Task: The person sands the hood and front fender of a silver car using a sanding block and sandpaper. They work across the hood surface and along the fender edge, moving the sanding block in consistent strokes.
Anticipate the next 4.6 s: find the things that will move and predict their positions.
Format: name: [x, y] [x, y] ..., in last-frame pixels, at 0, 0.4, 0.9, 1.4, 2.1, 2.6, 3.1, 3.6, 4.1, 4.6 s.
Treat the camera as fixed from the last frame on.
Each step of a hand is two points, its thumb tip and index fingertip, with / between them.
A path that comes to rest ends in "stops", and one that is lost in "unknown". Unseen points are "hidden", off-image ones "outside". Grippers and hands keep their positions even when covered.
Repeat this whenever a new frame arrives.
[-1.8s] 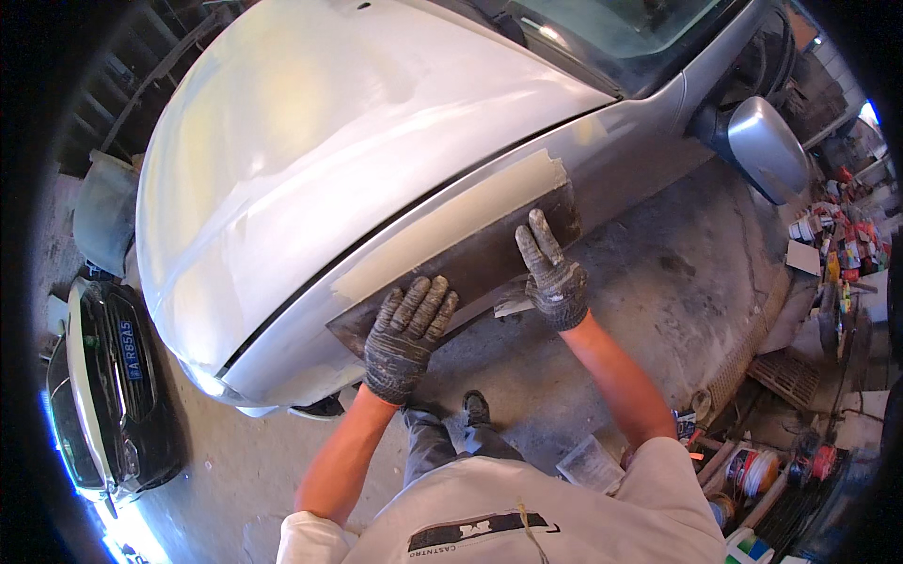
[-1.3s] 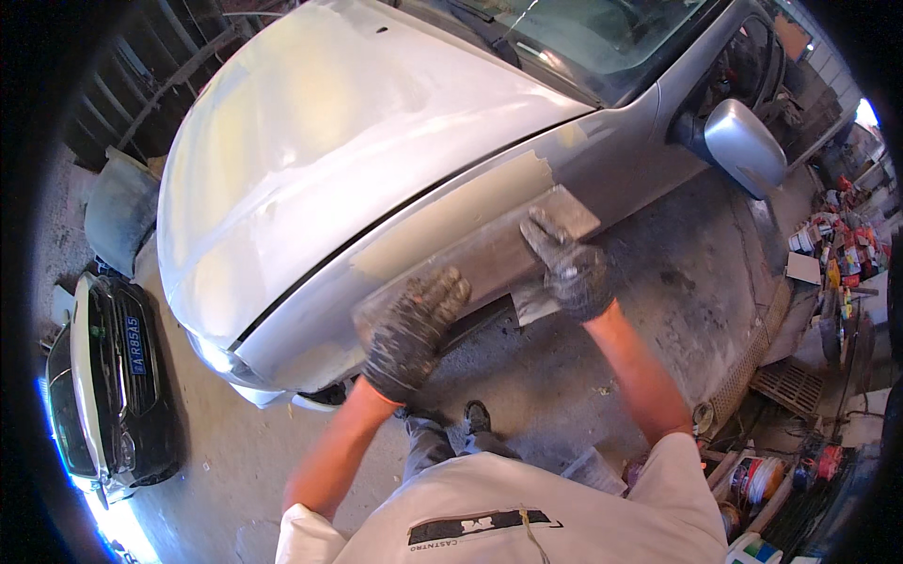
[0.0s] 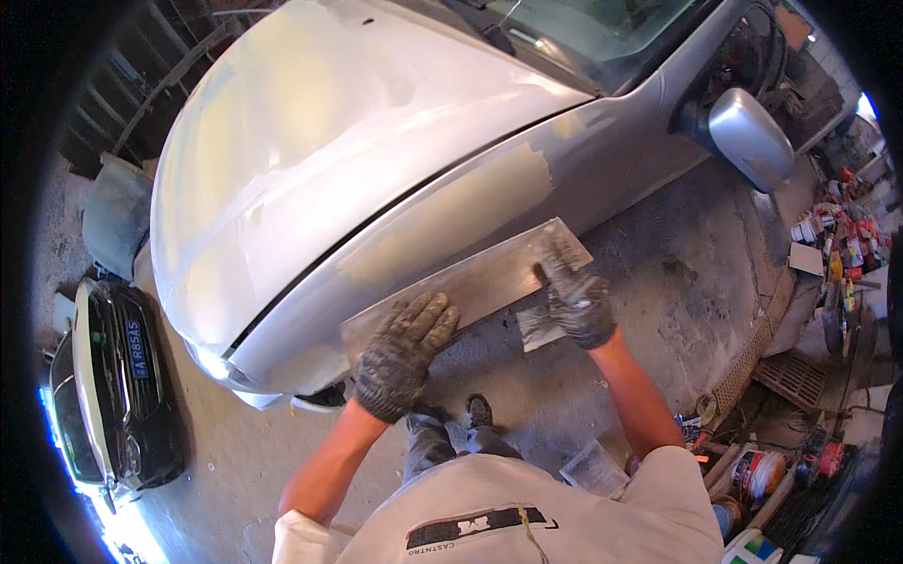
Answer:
long flexible metal spreader blade: [473, 288] [251, 310] [243, 390] [241, 382] [412, 387] [222, 444] [224, 495] [265, 468] [308, 457] [246, 462]
small metal putty scraper: [540, 324] [608, 324] [522, 159] [541, 191] [465, 327] [417, 222] [386, 389] [345, 445] [301, 447] [363, 429]
left hand: [429, 350]/[451, 315] [273, 403]/[259, 371] [278, 438]/[286, 409] [279, 446]/[295, 411] [401, 438]/[429, 424] [243, 486]/[268, 452] [253, 492]/[235, 476] [328, 495]/[327, 484] [362, 500]/[362, 498] [294, 484]/[290, 468]
right hand: [556, 278]/[545, 244] [604, 309]/[609, 307] [548, 174]/[526, 143] [568, 213]/[544, 189] [484, 349]/[473, 328] [451, 240]/[417, 214] [402, 405]/[406, 396] [352, 453]/[364, 442] [309, 454]/[318, 441] [368, 436]/[379, 436]

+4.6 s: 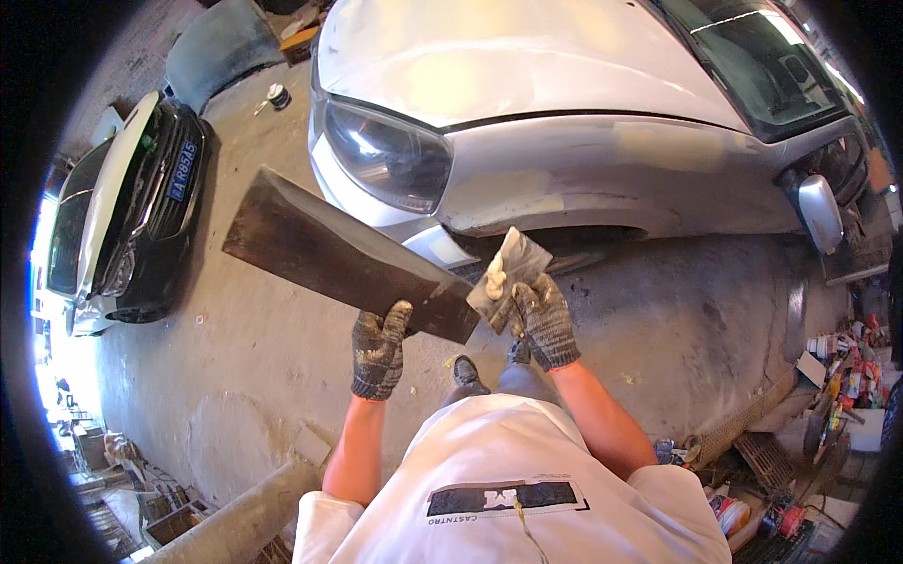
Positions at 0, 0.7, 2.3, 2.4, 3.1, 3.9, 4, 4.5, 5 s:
long flexible metal spreader blade: [350, 261] [306, 272] [171, 175] [171, 166] [221, 47] [290, 11] [295, 9] outside outside
small metal putty scraper: [508, 278] [476, 280] [236, 156] [234, 150] [273, 64] [319, 7] [327, 1] outside outside
left hand: [404, 306]/[403, 290] [341, 295]/[333, 274] [184, 186]/[185, 186] [183, 175]/[186, 178] [216, 61]/[217, 61] [279, 10]/[278, 18] [286, 7]/[282, 14] outside outside
right hand: [514, 284]/[518, 292] [485, 288]/[488, 295] [241, 157]/[244, 163] [239, 147]/[241, 154] [277, 62]/[276, 66] [316, 6]/[317, 10] [322, 0]/[323, 5] outside outside

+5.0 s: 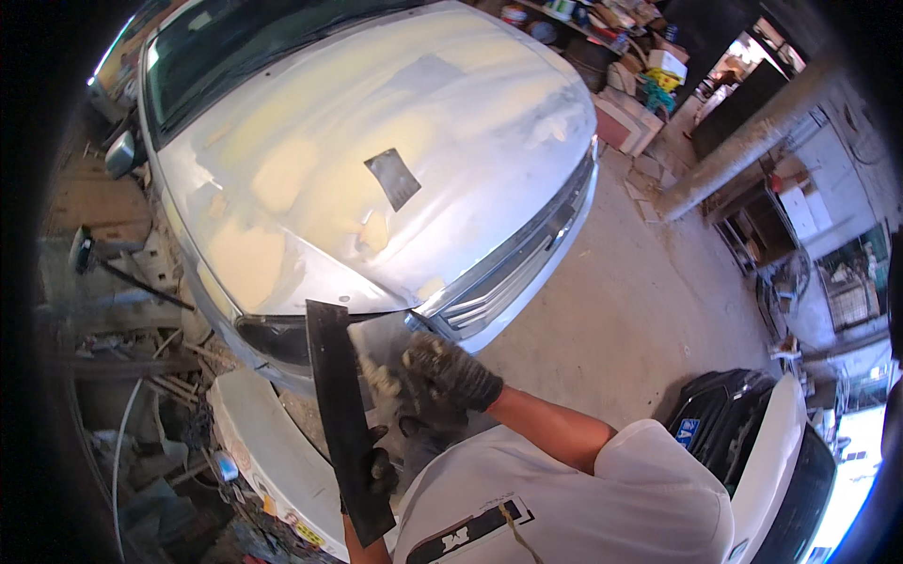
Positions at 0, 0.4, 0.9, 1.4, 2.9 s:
long flexible metal spreader blade: [343, 420] [382, 380] [240, 410] [124, 362] [134, 184]
small metal putty scraper: [387, 355] [487, 351] [427, 325] [327, 315] [267, 109]
left hand: [352, 438]/[376, 431] [390, 419]/[399, 419] [252, 430]/[276, 396] [130, 378]/[148, 361] [133, 210]/[146, 207]
right hand: [407, 370]/[401, 353] [493, 351]/[491, 345] [435, 317]/[429, 312] [335, 321]/[330, 307] [270, 117]/[274, 110]

